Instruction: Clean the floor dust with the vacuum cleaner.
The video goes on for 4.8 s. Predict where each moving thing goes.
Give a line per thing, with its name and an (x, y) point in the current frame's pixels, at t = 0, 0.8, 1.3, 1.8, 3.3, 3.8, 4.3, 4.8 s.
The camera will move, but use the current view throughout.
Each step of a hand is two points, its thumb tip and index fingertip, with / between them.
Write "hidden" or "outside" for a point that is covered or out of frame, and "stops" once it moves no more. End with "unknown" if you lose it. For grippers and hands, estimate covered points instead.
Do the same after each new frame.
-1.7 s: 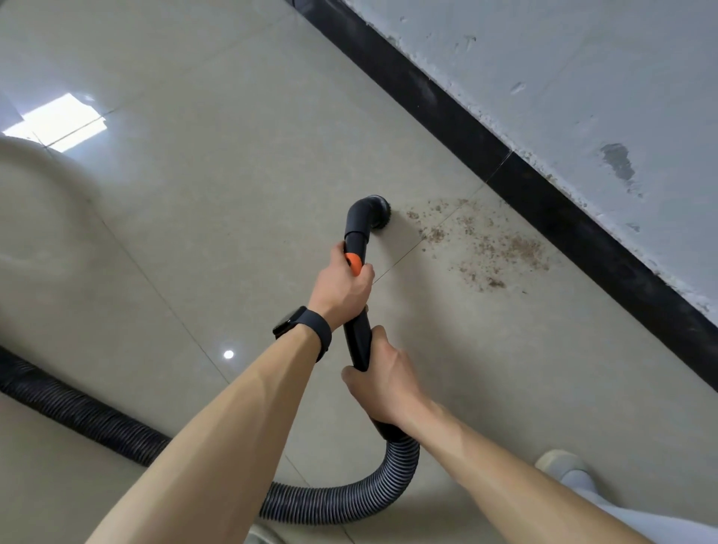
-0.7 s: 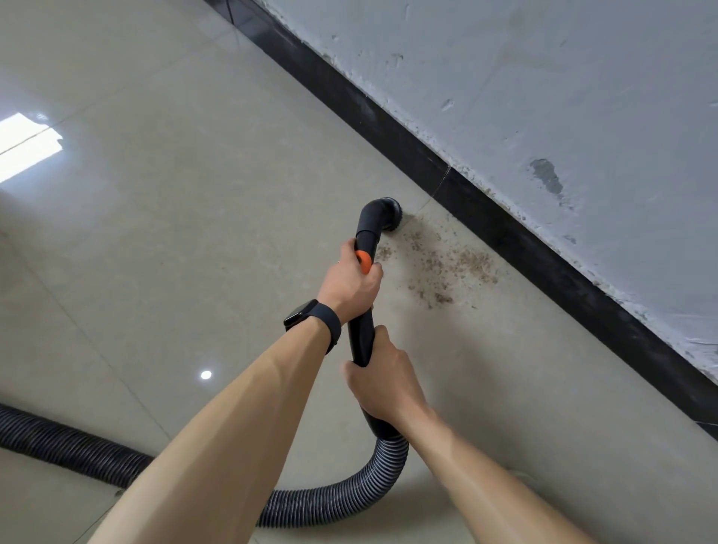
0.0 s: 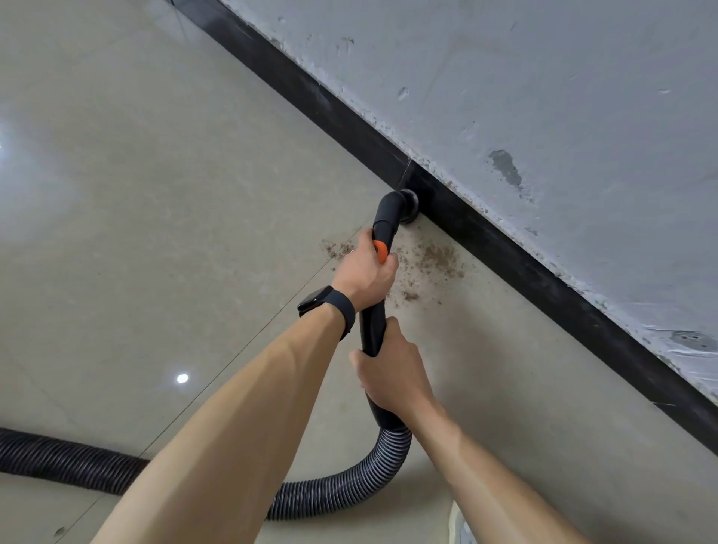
black ribbed vacuum hose with handle and nozzle: (374, 329) (247, 360) (241, 402) (269, 399) (373, 355) (393, 351) (344, 312) (342, 330)
left hand: (390, 256)/(375, 239) (259, 278)/(245, 257) (265, 316)/(254, 291) (291, 311)/(280, 287) (398, 289)/(389, 266) (422, 283)/(409, 259) (364, 249)/(351, 241) (361, 277)/(348, 262)
right hand: (361, 353)/(373, 344) (244, 392)/(262, 374) (241, 437)/(256, 419) (260, 431)/(275, 415) (362, 385)/(378, 376) (379, 373)/(397, 366) (338, 342)/(350, 325) (336, 362)/(348, 348)

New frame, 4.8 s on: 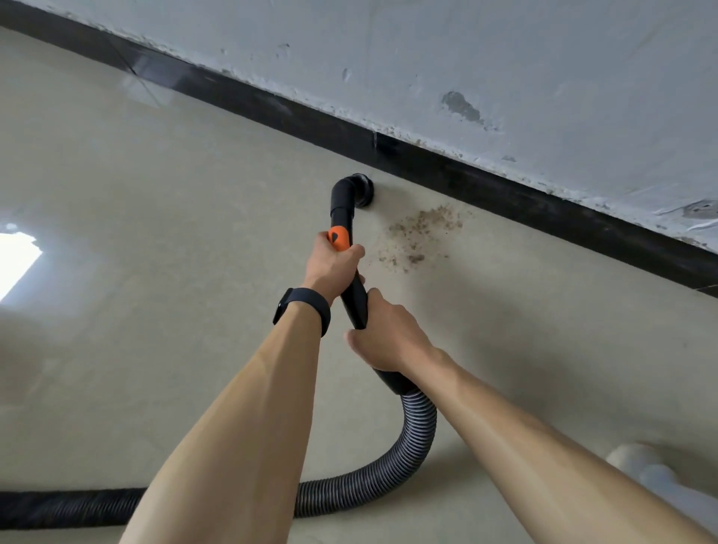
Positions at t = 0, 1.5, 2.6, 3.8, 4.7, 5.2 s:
black ribbed vacuum hose with handle and nozzle: (356, 304) (396, 347) (374, 338) (401, 376) (460, 350) (486, 337)
left hand: (359, 251)/(344, 243) (402, 284)/(388, 276) (378, 282)/(360, 276) (402, 315)/(384, 303) (467, 290)/(448, 279) (488, 280)/(472, 270)
right hand: (357, 332)/(365, 317) (393, 380)/(406, 366) (387, 375)/(394, 361) (408, 417)/(419, 402) (458, 384)/(470, 371) (492, 370)/(503, 358)

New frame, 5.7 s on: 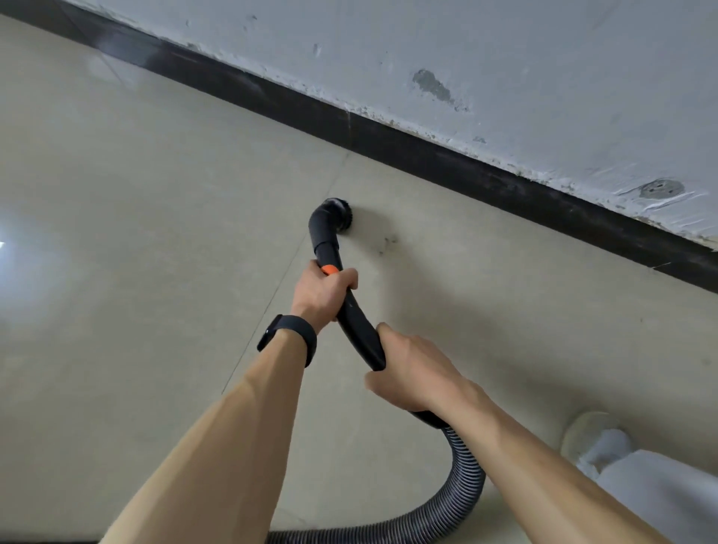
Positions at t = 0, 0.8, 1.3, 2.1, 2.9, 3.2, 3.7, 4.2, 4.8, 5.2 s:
black ribbed vacuum hose with handle and nozzle: (361, 335) (402, 382) (430, 369) (508, 345) (574, 360) (534, 329) (421, 305) (367, 299) (379, 336) (409, 352)
left hand: (354, 279)/(340, 275) (393, 319)/(373, 311) (431, 309)/(412, 296) (497, 274)/(477, 285) (529, 373)/(535, 348) (489, 344)/(499, 320) (382, 327)/(387, 308) (333, 332)/(331, 313) (346, 356)/(342, 343) (363, 372)/(368, 352)
right hand: (382, 373)/(385, 358) (412, 428)/(420, 413) (435, 412)/(442, 400) (474, 376)/(487, 373) (652, 322)/(647, 333) (591, 294)/(595, 304) (472, 264)/(473, 270) (410, 237)/(414, 251) (425, 294)/(431, 296) (461, 311)/(469, 316)

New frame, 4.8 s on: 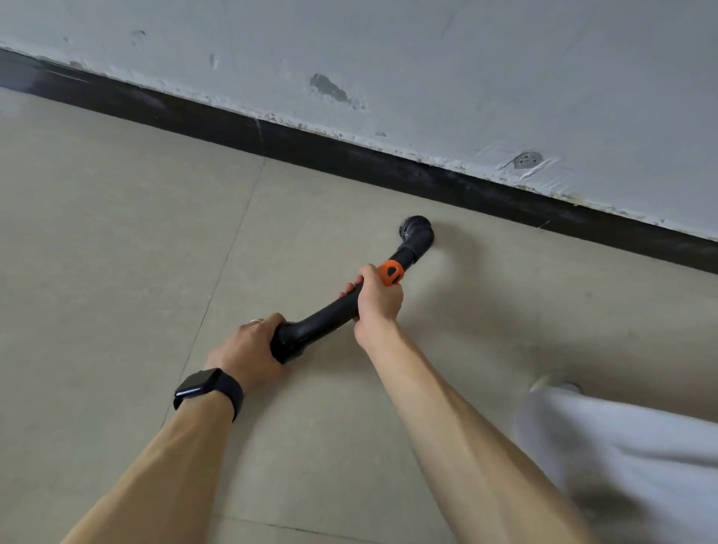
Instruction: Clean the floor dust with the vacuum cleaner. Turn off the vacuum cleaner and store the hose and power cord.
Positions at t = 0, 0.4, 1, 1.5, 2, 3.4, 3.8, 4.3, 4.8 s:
black ribbed vacuum hose with handle and nozzle: (321, 324) (352, 335) (410, 325) (365, 295) (256, 290) hidden hidden hidden hidden
left hand: (293, 350)/(287, 339) (312, 363)/(314, 343) (366, 359)/(370, 337) (329, 336)/(326, 312) (241, 334)/(227, 321) unknown
right hand: (358, 278)/(362, 279) (392, 288)/(399, 291) (451, 284)/(457, 288) (394, 250)/(399, 251) (270, 237)/(274, 234) unknown

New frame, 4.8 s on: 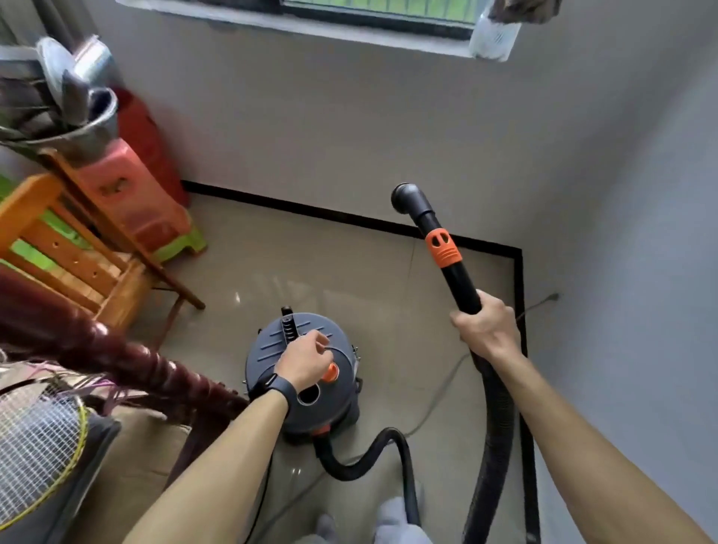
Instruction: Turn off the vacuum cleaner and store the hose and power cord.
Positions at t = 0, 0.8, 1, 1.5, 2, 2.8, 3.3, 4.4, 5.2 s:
black ribbed vacuum hose with handle and nozzle: (463, 292) (391, 363) (389, 361) (392, 358) (380, 363) (417, 302) (424, 214) (335, 235) (310, 222)
orange vacuum power knob: (280, 388) (280, 388) (280, 388) (282, 385) (290, 382) (310, 367) stops
left hand: (329, 352)/(328, 345) (327, 369)/(321, 373) (327, 361)/(325, 377) (289, 382)/(271, 390) (285, 378)/(285, 391) (343, 376)/(332, 373) (424, 312)/(410, 295) (295, 296)/(287, 278) (260, 292)/(247, 279)
right hand: (456, 313)/(464, 315) (390, 375)/(395, 373) (389, 373)/(393, 371) (392, 373)/(397, 371) (381, 376)/(386, 373) (416, 319)/(424, 318) (424, 164)/(437, 169) (367, 233)/(369, 222) (367, 233)/(367, 225)

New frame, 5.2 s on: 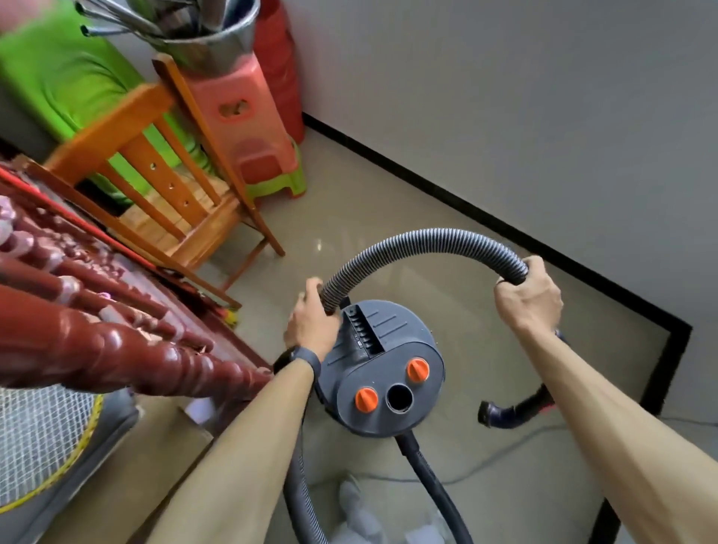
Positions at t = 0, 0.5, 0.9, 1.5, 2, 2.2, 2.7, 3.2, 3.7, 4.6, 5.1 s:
black ribbed vacuum hose with handle and nozzle: (432, 240) (389, 260) (420, 287) (445, 324) (452, 335) (442, 329) (408, 324) (403, 313) (403, 314) (366, 273) (366, 273)
left hand: (335, 309)/(325, 286) (312, 304)/(302, 289) (354, 293)/(353, 283) (363, 311)/(351, 301) (389, 394)/(360, 370) (387, 397)/(359, 370) (384, 398)/(357, 372) (372, 338)/(353, 312) (375, 340)/(363, 314) (335, 462)/(315, 429) outside
right hand: (509, 284)/(514, 272) (465, 305)/(476, 295) (486, 351)/(496, 341) (532, 423)/(545, 415) (508, 438)/(519, 439) (491, 437)/(499, 437) (439, 442)/(447, 447) (435, 347)/(448, 334) (447, 358)/(459, 351) (366, 453)/(359, 430) outside

